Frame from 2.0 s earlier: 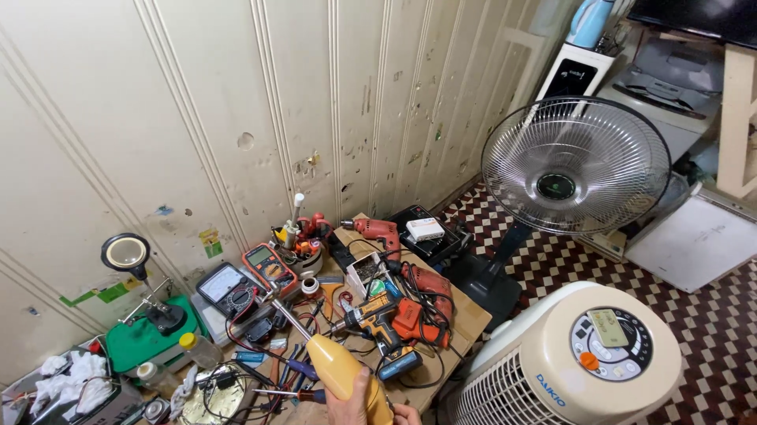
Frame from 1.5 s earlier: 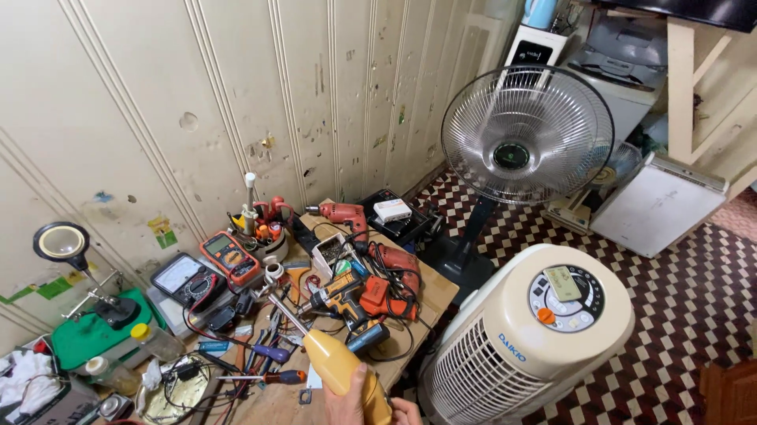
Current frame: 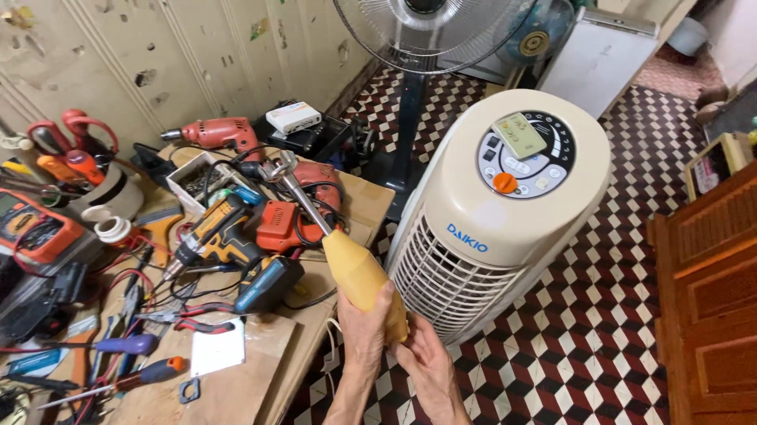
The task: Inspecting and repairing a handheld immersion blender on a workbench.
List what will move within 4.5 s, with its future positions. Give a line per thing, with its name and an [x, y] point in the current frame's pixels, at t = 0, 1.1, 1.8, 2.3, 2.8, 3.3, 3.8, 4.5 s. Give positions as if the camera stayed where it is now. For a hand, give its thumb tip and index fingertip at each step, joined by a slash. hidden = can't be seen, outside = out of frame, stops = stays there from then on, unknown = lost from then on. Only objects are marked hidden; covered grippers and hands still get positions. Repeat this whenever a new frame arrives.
yellow immersion blender: [357, 273] [408, 266] [411, 260] [407, 262] [405, 271] [376, 263] [324, 243] [356, 250]
left hand: [388, 285]/[367, 274] [434, 283]/[416, 267] [437, 279]/[420, 260] [431, 280]/[412, 258] [431, 291]/[412, 267] [407, 283]/[392, 272] [358, 251]/[356, 249] [380, 254]/[384, 251]
right hand: [399, 343]/[407, 310] [468, 213]/[523, 182] [486, 188]/[534, 160] [508, 151]/[526, 153] [508, 167]/[521, 169] [440, 352]/[445, 325] [405, 351]/[422, 307] [422, 336]/[435, 297]

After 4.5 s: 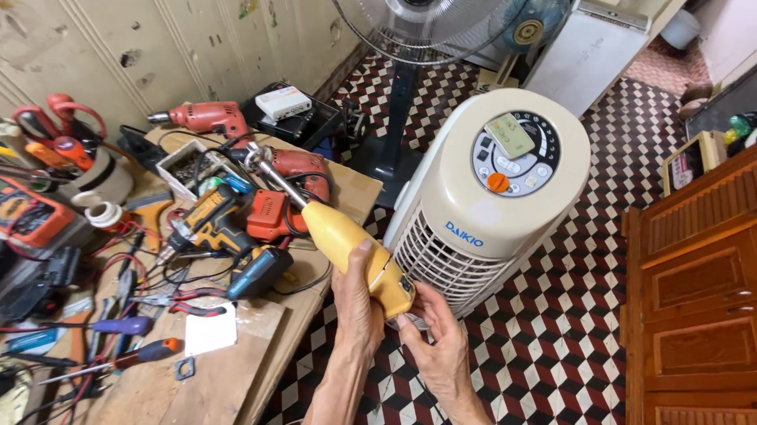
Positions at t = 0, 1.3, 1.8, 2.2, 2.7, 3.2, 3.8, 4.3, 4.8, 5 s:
yellow immersion blender: [338, 238] [372, 263] [382, 272] [383, 272] [384, 270] [384, 265] [386, 275] [367, 298] [182, 388] [108, 387]
left hand: [361, 243]/[365, 239] [388, 272]/[397, 268] [385, 276]/[400, 267] [386, 276]/[401, 267] [387, 276]/[403, 272] [387, 274]/[402, 269] [392, 287]/[407, 285] [379, 326]/[402, 318] outside/[242, 403] outside/[171, 409]
right hand: [401, 319]/[415, 283] [404, 331]/[421, 305] [411, 323]/[410, 310] [409, 324]/[410, 310] [408, 323]/[409, 310] [405, 321]/[407, 306] [415, 340]/[415, 323] [438, 393]/[436, 362] outside/[334, 420] outside/[286, 422]

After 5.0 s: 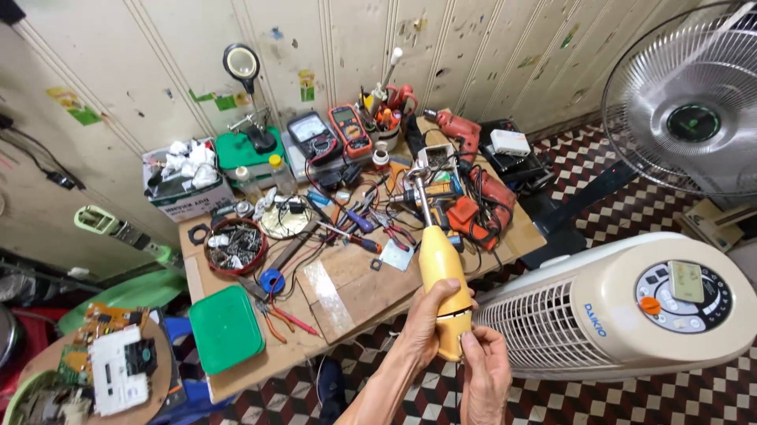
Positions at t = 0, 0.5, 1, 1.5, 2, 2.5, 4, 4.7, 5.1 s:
yellow immersion blender: [440, 267] [408, 237] [400, 213] [398, 193] [376, 179] [373, 171] [328, 193] stops
left hand: [453, 281]/[467, 290] [412, 246]/[428, 257] [407, 218]/[425, 230] [408, 196]/[424, 204] [385, 180]/[403, 190] [380, 174]/[400, 183] [333, 189]/[350, 192] stops
right hand: [471, 337]/[473, 330] [433, 308]/[438, 301] [432, 283]/[435, 270] [440, 249]/[437, 238] [418, 230]/[417, 223] [413, 221]/[412, 214] [380, 229]/[390, 204] [379, 231]/[393, 200] [380, 234]/[395, 199]

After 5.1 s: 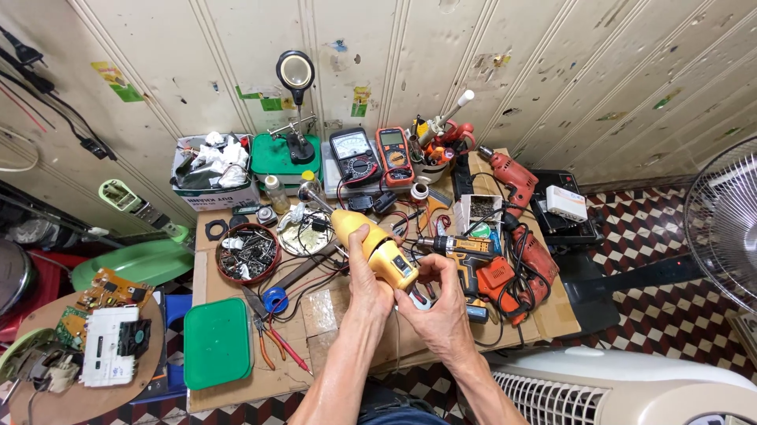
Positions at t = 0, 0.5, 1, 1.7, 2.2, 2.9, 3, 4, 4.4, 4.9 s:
yellow immersion blender: [356, 233] [355, 230] [346, 227] [341, 228] [346, 224] [340, 226] [339, 224] [368, 226] [396, 239] [473, 318]
left hand: [363, 227]/[382, 232] [362, 224]/[384, 230] [355, 223]/[374, 227] [350, 223]/[369, 228] [352, 215]/[371, 220] [349, 220]/[368, 223] [348, 219]/[367, 223] [375, 223]/[392, 231] [406, 239]/[417, 250] [488, 333]/[490, 340]
right hand: [397, 295]/[424, 260] [398, 294]/[416, 265] [394, 288]/[411, 261] [386, 287]/[409, 253] [389, 298]/[408, 260] [383, 296]/[407, 258] [384, 297]/[407, 258] [393, 304]/[420, 272] [406, 318]/[436, 292] [454, 406]/[491, 393]

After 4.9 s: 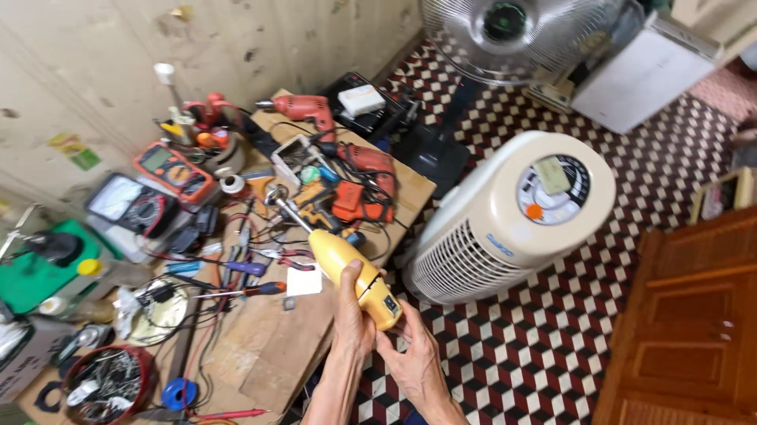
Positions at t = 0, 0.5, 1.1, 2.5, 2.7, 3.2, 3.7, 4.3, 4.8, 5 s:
yellow immersion blender: [339, 261] [400, 281] [324, 299] [269, 307] [266, 308] [268, 312] [260, 324] [253, 322] stops
left hand: [354, 263]/[366, 264] [421, 290]/[423, 289] [346, 307]/[357, 299] [292, 315]/[302, 294] [287, 316]/[303, 296] [290, 325]/[309, 303] [281, 330]/[298, 311] [272, 324]/[294, 303] [274, 316]/[297, 297] [271, 315]/[290, 294]
right hand: [379, 334]/[397, 299] [437, 362]/[452, 327] [383, 372]/[396, 327] [341, 372]/[347, 320] [338, 374]/[345, 322] [336, 379]/[343, 330] [335, 385]/[338, 335] [335, 380]/[341, 335] [336, 379]/[342, 327] [331, 381]/[342, 325]

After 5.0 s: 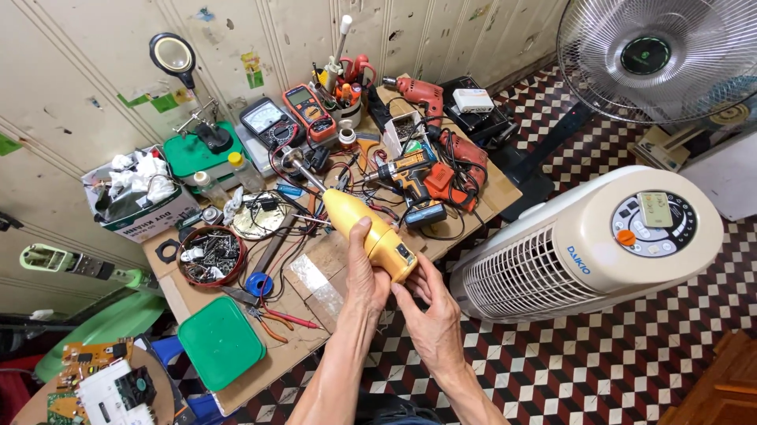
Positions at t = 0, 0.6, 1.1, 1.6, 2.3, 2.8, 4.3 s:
yellow immersion blender: [352, 218] [385, 212] [486, 258] [507, 267] [507, 275] [506, 275] [488, 271]
left hand: [365, 221]/[378, 218] [397, 220]/[415, 222] [498, 274]/[505, 282] [523, 283]/[526, 289] [514, 286]/[524, 297] [518, 289]/[522, 290] [486, 278]/[500, 273]
right hand: [395, 289]/[417, 251] [415, 288]/[439, 259] [479, 335]/[508, 326] [493, 345]/[522, 340] [507, 350]/[532, 340] [504, 347]/[528, 338] [480, 319]/[503, 315]

